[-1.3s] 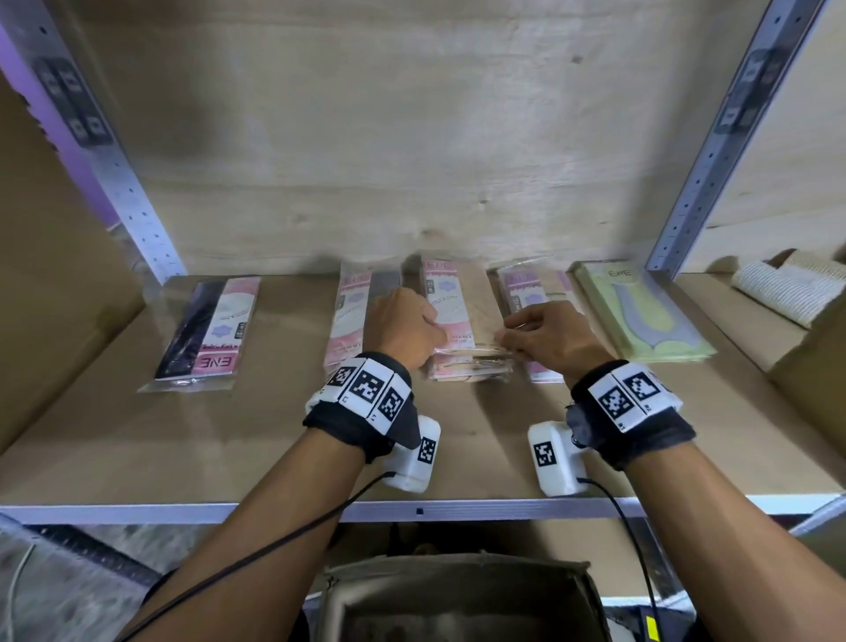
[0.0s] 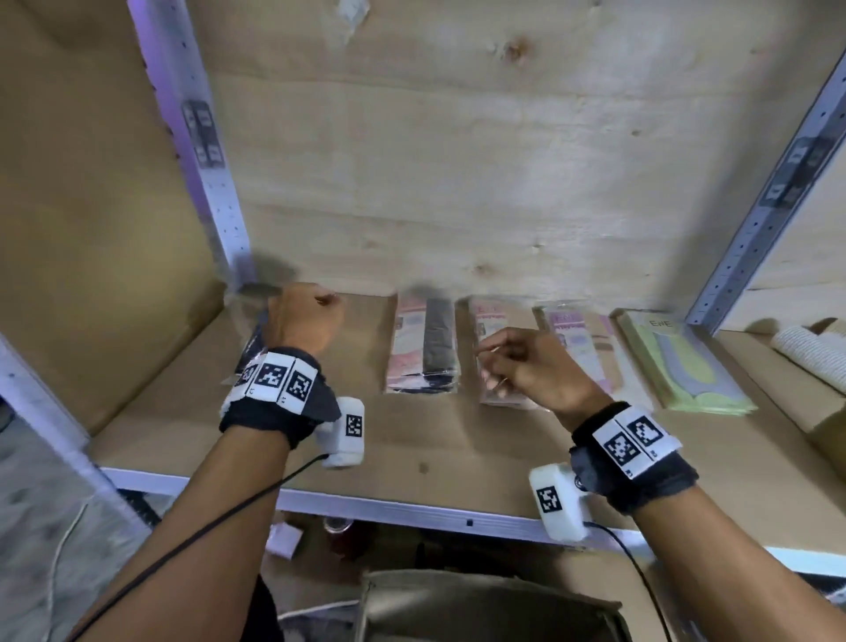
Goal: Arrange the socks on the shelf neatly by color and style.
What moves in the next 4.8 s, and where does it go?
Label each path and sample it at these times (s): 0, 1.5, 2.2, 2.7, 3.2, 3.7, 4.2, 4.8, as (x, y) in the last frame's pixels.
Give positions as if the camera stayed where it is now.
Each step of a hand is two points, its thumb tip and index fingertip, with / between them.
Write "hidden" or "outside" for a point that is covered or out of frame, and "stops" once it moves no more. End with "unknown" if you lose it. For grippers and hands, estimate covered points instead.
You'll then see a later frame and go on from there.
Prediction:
black stocking packet with pink label: (254, 342) (372, 389) (500, 324) (530, 372) (527, 407) (516, 400) (514, 396) (537, 336)
left hand: (340, 297)/(343, 308) (324, 310)/(316, 306) (442, 315)/(443, 303) (486, 286)/(473, 292) (466, 294)/(451, 328) (455, 288)/(471, 304) (444, 279)/(457, 306) (544, 370)/(542, 373)
right hand: (482, 358)/(479, 354) (424, 375)/(414, 365) (597, 329)/(573, 325) (562, 386)/(543, 369) (566, 413)/(541, 395) (559, 401)/(547, 404) (567, 400)/(546, 403) (559, 355)/(567, 368)

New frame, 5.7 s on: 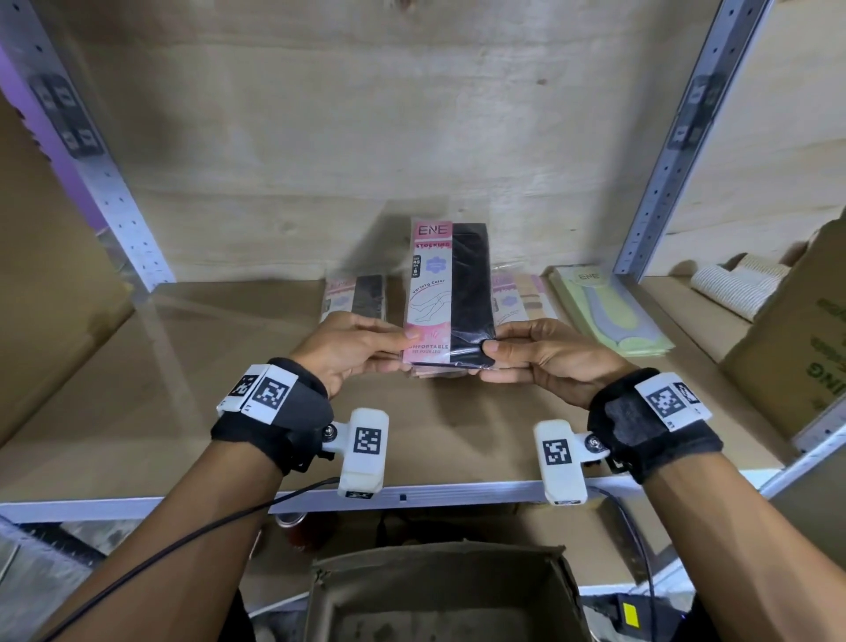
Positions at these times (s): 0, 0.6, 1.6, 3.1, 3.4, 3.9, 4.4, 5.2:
black stocking packet with pink label: (448, 294) (460, 313) (348, 284) (351, 308) (350, 308) (329, 309) (323, 307) (321, 308)
stack of dark stocking packets: (354, 297) (354, 297) (354, 297) (333, 363) (338, 364) (320, 360) (321, 359) (312, 359)
left hand: (416, 339)/(413, 339) (440, 365)/(427, 366) (321, 317)/(317, 317) (338, 335)/(331, 335) (338, 336)/(329, 333) (311, 337)/(309, 333) (306, 334)/(303, 331) (415, 296)/(407, 286)
right hand: (486, 352)/(485, 345) (477, 368)/(474, 355) (355, 315)/(386, 279) (367, 327)/(378, 318) (366, 329)/(383, 308) (337, 326)/(357, 327) (333, 324)/(355, 327) (462, 302)/(468, 292)

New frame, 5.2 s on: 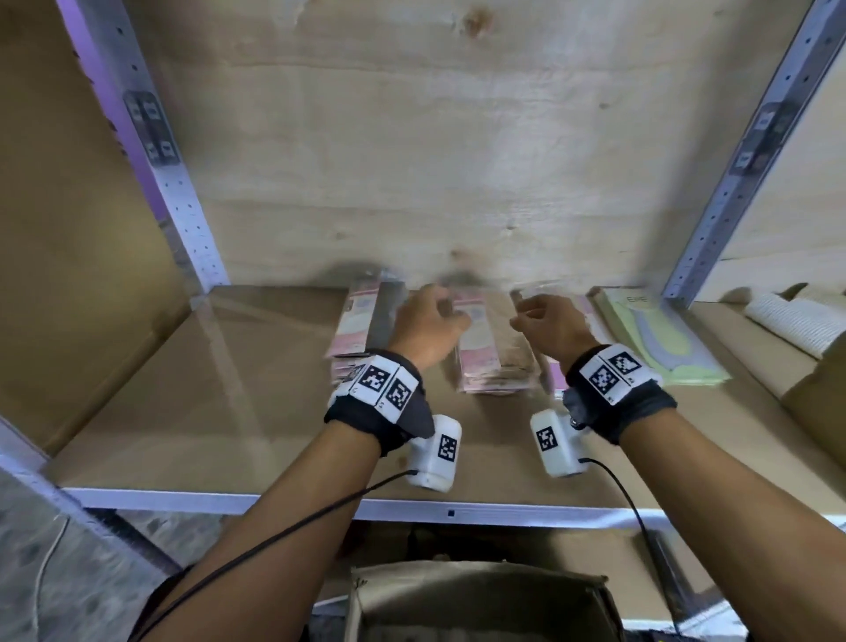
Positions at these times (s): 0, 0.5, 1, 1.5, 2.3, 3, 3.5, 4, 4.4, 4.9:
stack of beige stocking packets: (492, 340) (488, 338) (472, 333) stops
stack of purple-labelled stocking packets: (562, 331) (562, 331) (562, 331) (562, 331) (562, 331) (585, 345) (590, 340) (625, 325) stops
left hand: (468, 312)/(459, 302) (477, 347)/(470, 348) (462, 341)/(457, 344) (456, 341)/(455, 346) (570, 326)/(552, 319) (569, 347)/(570, 349) (569, 341)/(563, 342) (594, 296)/(543, 278) (661, 313)/(636, 316) (664, 347)/(641, 344)
right hand: (512, 320)/(517, 310) (511, 357)/(518, 347) (492, 351)/(499, 349) (485, 351)/(496, 346) (599, 340)/(604, 328) (589, 367)/(602, 345) (588, 364)/(591, 347) (630, 329)/(628, 323) (706, 343)/(703, 335) (696, 360)/(690, 350)

